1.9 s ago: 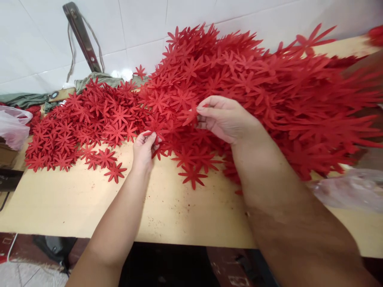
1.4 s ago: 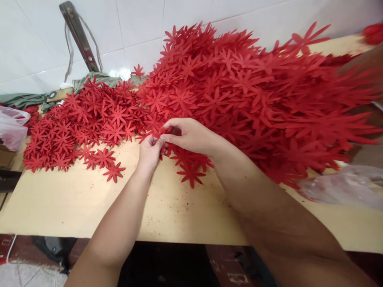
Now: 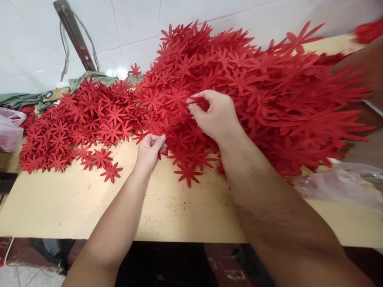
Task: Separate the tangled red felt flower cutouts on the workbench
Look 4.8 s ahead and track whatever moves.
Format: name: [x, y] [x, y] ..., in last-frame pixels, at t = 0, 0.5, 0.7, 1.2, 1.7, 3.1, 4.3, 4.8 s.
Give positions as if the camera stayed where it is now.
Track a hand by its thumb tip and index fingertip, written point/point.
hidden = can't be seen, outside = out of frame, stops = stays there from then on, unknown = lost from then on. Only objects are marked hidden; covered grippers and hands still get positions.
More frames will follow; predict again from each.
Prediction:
left hand: [168, 133]/[161, 142] [168, 135]/[158, 137] [170, 138]/[160, 135] [164, 129]/[162, 136] [160, 132]/[155, 137] [163, 130]/[158, 143] [160, 129]/[158, 128] [158, 128]/[156, 137]
right hand: [189, 105]/[186, 104] [172, 126]/[175, 106] [164, 131]/[162, 121] [162, 122]/[169, 135] [159, 124]/[157, 133] [153, 138]/[162, 140] [154, 124]/[174, 131] [159, 124]/[168, 126]

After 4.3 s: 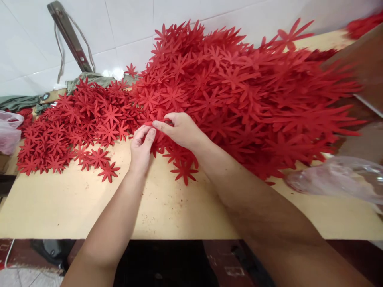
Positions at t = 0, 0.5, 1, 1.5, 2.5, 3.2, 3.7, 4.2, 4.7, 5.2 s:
small bunch of red felt flowers: [154, 130] [154, 127] [150, 131] [152, 134] [161, 126] [157, 128] [160, 132] [158, 128] [158, 131] [159, 132]
left hand: [155, 128]/[153, 128] [153, 127]/[151, 136] [148, 129]/[147, 135] [158, 129]/[151, 141] [162, 133]/[158, 130] [151, 130]/[150, 135] [156, 131]/[153, 134] [159, 132]/[154, 131] [158, 132]/[153, 134] [158, 131]/[154, 135]
right hand: [149, 124]/[168, 130] [153, 123]/[163, 125] [181, 98]/[188, 104] [148, 137]/[160, 134] [166, 112]/[178, 118] [155, 116]/[172, 126] [167, 111]/[178, 111] [160, 121]/[175, 124] [155, 134]/[172, 133] [171, 104]/[179, 104]

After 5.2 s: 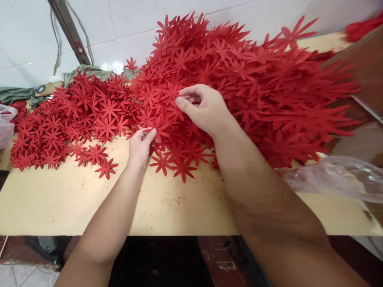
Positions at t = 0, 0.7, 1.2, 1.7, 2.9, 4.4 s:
small bunch of red felt flowers: [159, 128] [155, 122] [160, 121] [152, 123] [155, 126] [153, 127]
left hand: [158, 127]/[153, 131] [157, 126]/[154, 134] [156, 129]/[153, 123] [157, 127]/[155, 131] [152, 126]/[150, 130] [154, 126]/[148, 132]
right hand: [172, 99]/[180, 99] [161, 117]/[163, 119] [165, 115]/[168, 115] [153, 123]/[164, 128] [183, 99]/[185, 99] [152, 127]/[159, 130]

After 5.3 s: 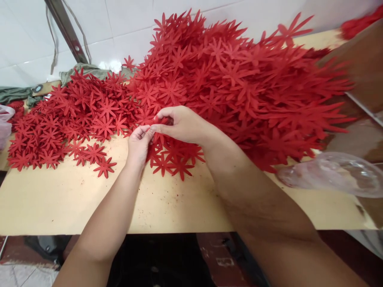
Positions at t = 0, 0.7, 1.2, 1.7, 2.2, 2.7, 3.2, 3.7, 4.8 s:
small bunch of red felt flowers: [150, 125] [152, 125] [152, 122] [153, 125] [157, 120] [153, 122] [160, 135] [161, 137] [157, 137]
large heap of red felt flowers: [239, 88] [239, 88] [239, 88] [239, 88] [239, 88] [239, 88] [239, 88] [223, 92] [217, 92]
left hand: [157, 126]/[151, 131] [154, 125]/[151, 128] [155, 125]/[149, 132] [149, 123]/[146, 131] [152, 124]/[149, 119] [157, 125]/[153, 130] [170, 138]/[158, 125] [171, 140]/[154, 126] [161, 143]/[160, 131]
right hand: [150, 128]/[153, 128] [155, 124]/[165, 127] [158, 119]/[158, 110] [168, 101]/[173, 105] [162, 113]/[166, 111] [156, 120]/[158, 117] [191, 114]/[199, 88] [182, 159]/[193, 115] [153, 75]/[155, 68]

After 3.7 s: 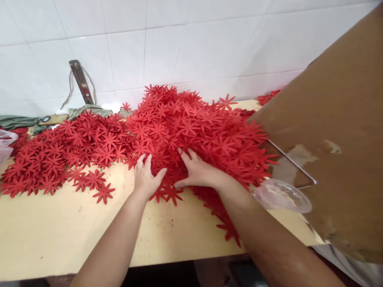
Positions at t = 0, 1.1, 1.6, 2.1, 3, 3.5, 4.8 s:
small bunch of red felt flowers: [156, 166] [152, 165] [155, 171] [154, 171] [153, 171] hidden [152, 158]
large heap of red felt flowers: [197, 137] [195, 134] [177, 134] [195, 132] stops
red felt flower cutout: [104, 192] [104, 192] [104, 192] [104, 192] [106, 196] [123, 166] hidden
left hand: [165, 169]/[149, 156] [156, 171]/[155, 160] [157, 171]/[159, 164] unknown
right hand: [175, 186]/[180, 149] [147, 118]/[149, 113] [135, 114]/[141, 110] [94, 196]/[100, 181] [104, 198]/[105, 192] [125, 158]/[125, 160] [147, 152]/[150, 157]

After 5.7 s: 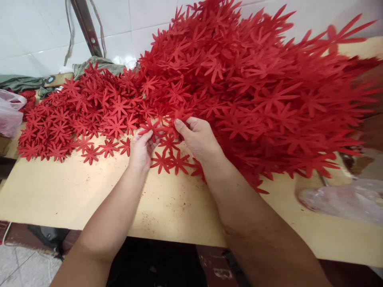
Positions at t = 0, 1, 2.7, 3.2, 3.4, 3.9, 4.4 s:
small bunch of red felt flowers: [154, 131] [162, 127] [167, 137] [169, 135] [165, 133] stops
left hand: [153, 130]/[148, 130] [154, 124]/[148, 135] [167, 130]/[162, 129] [168, 132]/[161, 129] [161, 130]/[155, 129] stops
right hand: [170, 118]/[176, 130] [165, 127]/[169, 134] [164, 126]/[167, 139] [175, 115]/[180, 131] [189, 107]/[194, 126] [177, 120]/[184, 117] [179, 119]/[184, 119]

